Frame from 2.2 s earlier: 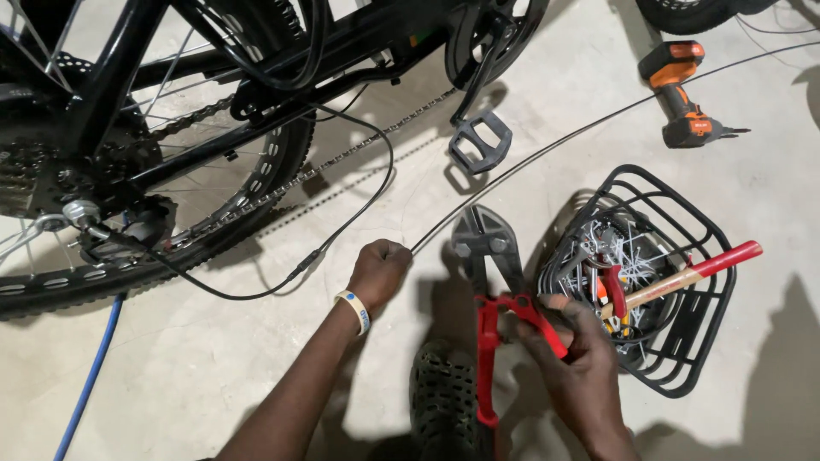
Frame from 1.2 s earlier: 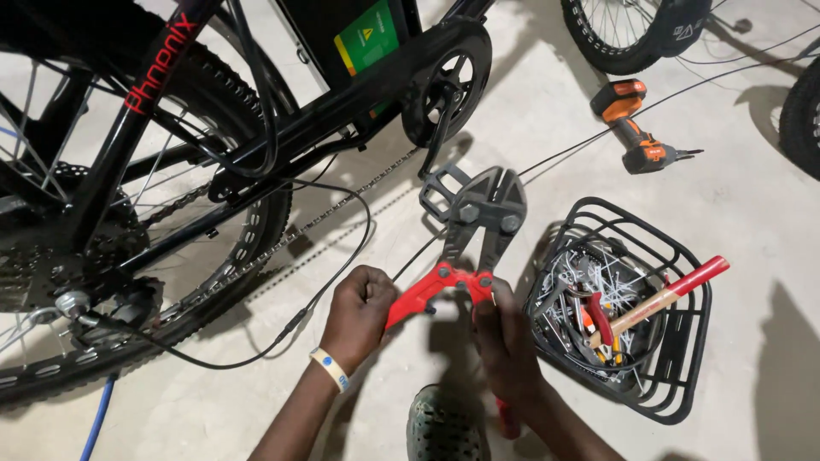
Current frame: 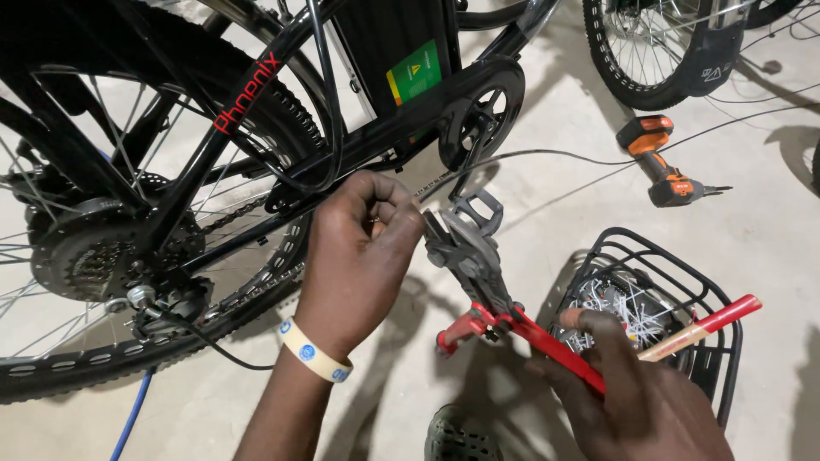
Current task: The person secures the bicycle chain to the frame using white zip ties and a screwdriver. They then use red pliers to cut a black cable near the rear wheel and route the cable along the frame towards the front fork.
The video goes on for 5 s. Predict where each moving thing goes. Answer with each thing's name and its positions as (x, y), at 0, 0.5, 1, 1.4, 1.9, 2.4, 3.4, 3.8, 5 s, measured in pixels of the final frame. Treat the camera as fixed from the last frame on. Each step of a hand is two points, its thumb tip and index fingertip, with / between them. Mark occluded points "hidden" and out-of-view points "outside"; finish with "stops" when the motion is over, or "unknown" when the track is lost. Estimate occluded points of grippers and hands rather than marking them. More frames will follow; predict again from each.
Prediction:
red-handled bolt cutters: (497, 315) (498, 305) (494, 305) (490, 301) (481, 291) (468, 278) (445, 275) (441, 242) (460, 275)
long thin black cable: (589, 159) (586, 171) (565, 173) (558, 169) (572, 173) (588, 164) (579, 169) (591, 202) (599, 161)
left hand: (408, 216)/(412, 215) (425, 236)/(416, 226) (391, 241)/(393, 247) (394, 241)/(393, 244) (399, 236)/(400, 234) (404, 235)/(405, 233) (381, 218)/(382, 210) (398, 242)/(398, 228) (437, 291)/(404, 239)
right hand: (552, 378)/(575, 323) (539, 365)/(571, 309) (529, 358)/(558, 319) (526, 363)/(546, 316) (507, 351)/(538, 320) (484, 326)/(506, 307) (459, 338)/(471, 329) (451, 300)/(460, 293) (497, 341)/(497, 350)

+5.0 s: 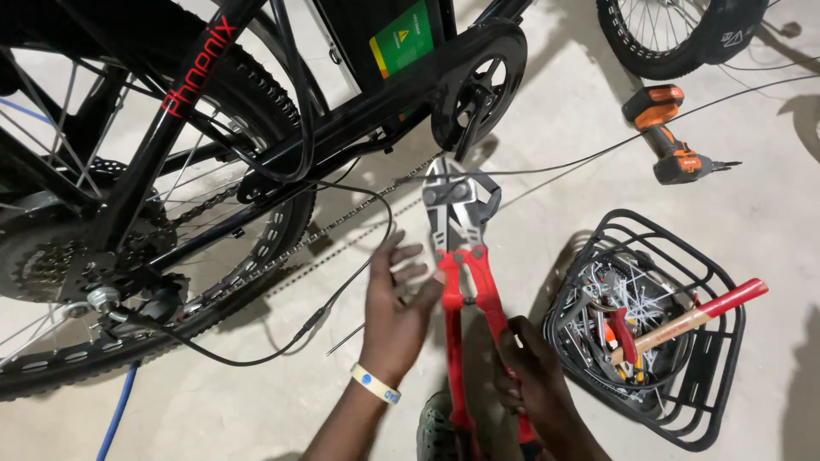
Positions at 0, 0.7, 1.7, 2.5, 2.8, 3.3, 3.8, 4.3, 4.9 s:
red-handled bolt cutters: (464, 266) (458, 257) (469, 359) (499, 356) (519, 365) (519, 365) (519, 365) (519, 365) (513, 402)
long thin black cable: (615, 147) (610, 152) (600, 160) (602, 171) (587, 182) (588, 176) (660, 201) (535, 229) (571, 242)
left hand: (438, 290)/(403, 234) (460, 301)/(460, 287) (430, 317)/(439, 311) (444, 302)/(464, 300) (434, 319)/(453, 340) (430, 319)/(446, 322) (431, 391)/(436, 351) (439, 342)/(439, 343) (480, 339)/(477, 344)
right hand: (502, 340)/(503, 349) (504, 323)/(492, 348) (511, 409)/(513, 399) (465, 389)/(474, 333) (449, 388)/(444, 363) (442, 358)/(447, 339) (473, 350)/(455, 343) (462, 381)/(482, 348) (474, 443)/(496, 398)

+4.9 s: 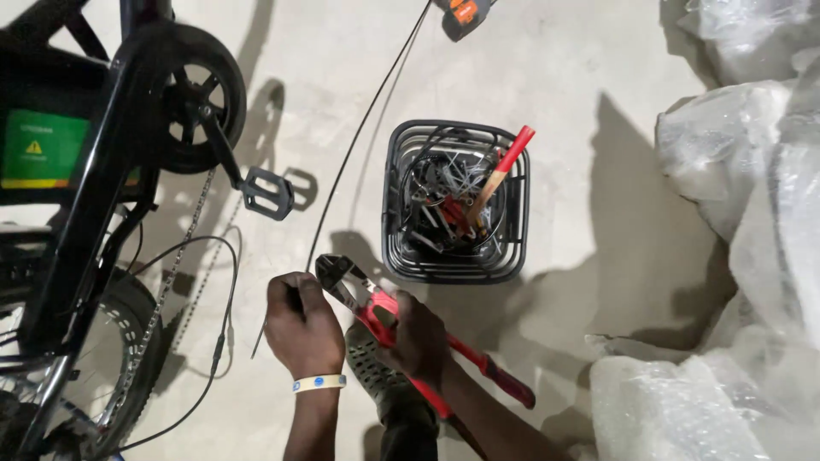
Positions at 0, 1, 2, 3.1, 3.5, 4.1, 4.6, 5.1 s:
red-handled bolt cutters: (382, 314) (527, 171) (655, 192) stops
long thin black cable: (365, 115) (456, 55) (480, 5) (455, 139) hidden hidden hidden hidden
left hand: (306, 281)/(310, 285) (441, 225)/(441, 220) (304, 346)/(318, 330) outside unknown
right hand: (382, 351)/(393, 298) (505, 206)/(541, 184) (350, 252)/(350, 265) (429, 319)/(412, 308) (324, 339)/(332, 299) unknown

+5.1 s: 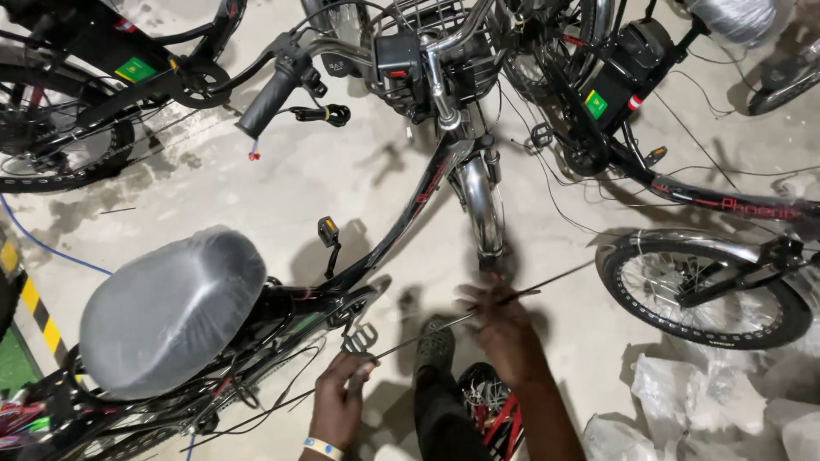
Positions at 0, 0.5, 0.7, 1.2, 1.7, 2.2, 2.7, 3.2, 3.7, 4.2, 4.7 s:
long thin black cable: (429, 332) (478, 238) (532, 219) (552, 194) (527, 192) (515, 181) (515, 183) (506, 176) (503, 181) (499, 176) (502, 171)
left hand: (370, 368)/(378, 366) (431, 263)/(432, 261) (471, 241)/(480, 232) (471, 223)/(470, 216) (411, 230)/(415, 227) (419, 229)/(417, 224) (423, 222)/(417, 220) (420, 217)/(419, 215) (422, 215)/(420, 214) (419, 213)/(419, 213) (415, 222)/(412, 221)
right hand: (481, 317)/(479, 279) (572, 211)/(565, 191) (489, 233)/(485, 222) (488, 223)/(483, 212) (474, 205)/(477, 197) (463, 200)/(467, 191) (466, 193)/(469, 187) (465, 188)/(467, 182) (459, 193)/(458, 187) (462, 188)/(461, 188) (448, 211)/(454, 189)

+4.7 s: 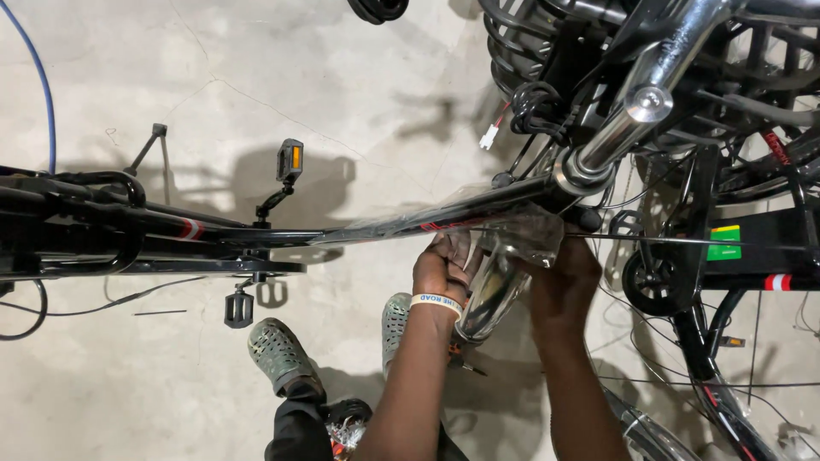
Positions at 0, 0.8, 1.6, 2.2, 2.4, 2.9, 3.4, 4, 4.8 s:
long thin black cable: (634, 238) (637, 235) (523, 209) (550, 189) (551, 196) (546, 202) (507, 183) (548, 178) (577, 166)
left hand: (445, 238)/(443, 236) (432, 244)/(427, 238) (403, 281)/(412, 271) (423, 234)/(403, 215) (416, 225)/(403, 215) (418, 226)/(405, 209) (364, 280)/(356, 278) (318, 286)/(318, 278) (355, 225)/(359, 221)
right hand: (511, 262)/(539, 231) (662, 236)/(687, 228) (489, 216)/(495, 210) (475, 199)/(468, 198) (476, 210)/(471, 208) (473, 207)/(465, 206) (464, 199)/(469, 194) (515, 190)/(514, 191) (618, 151)/(657, 144)

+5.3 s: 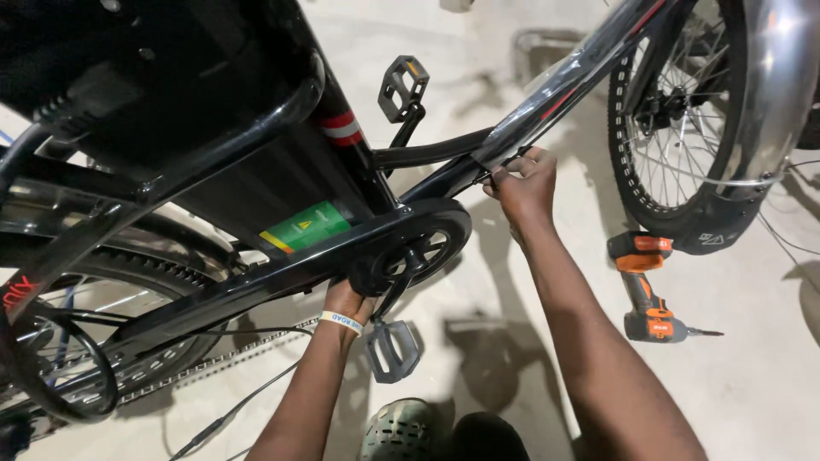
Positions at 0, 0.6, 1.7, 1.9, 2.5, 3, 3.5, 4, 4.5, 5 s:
long thin black cable: (538, 138) (528, 94) (333, 275) (334, 275) (324, 265) (326, 264) (319, 271) (321, 266) (320, 281) (298, 271)
left hand: (345, 266)/(350, 269) (344, 264)/(351, 260) (310, 290)/(326, 286) (311, 286)/(321, 280) (292, 289)/(289, 279) (291, 301)/(285, 288) (295, 298)/(295, 283) (297, 299)/(294, 285) (291, 296)/(284, 281) (282, 320)/(282, 306)
right hand: (498, 170)/(524, 158) (595, 37)/(619, 6) (329, 286)/(342, 280) (322, 274)/(335, 271) (339, 260)/(356, 252) (354, 255)/(370, 249) (339, 262)/(352, 260) (341, 257)/(351, 251) (343, 262)/(355, 251) (328, 262)/(336, 254)

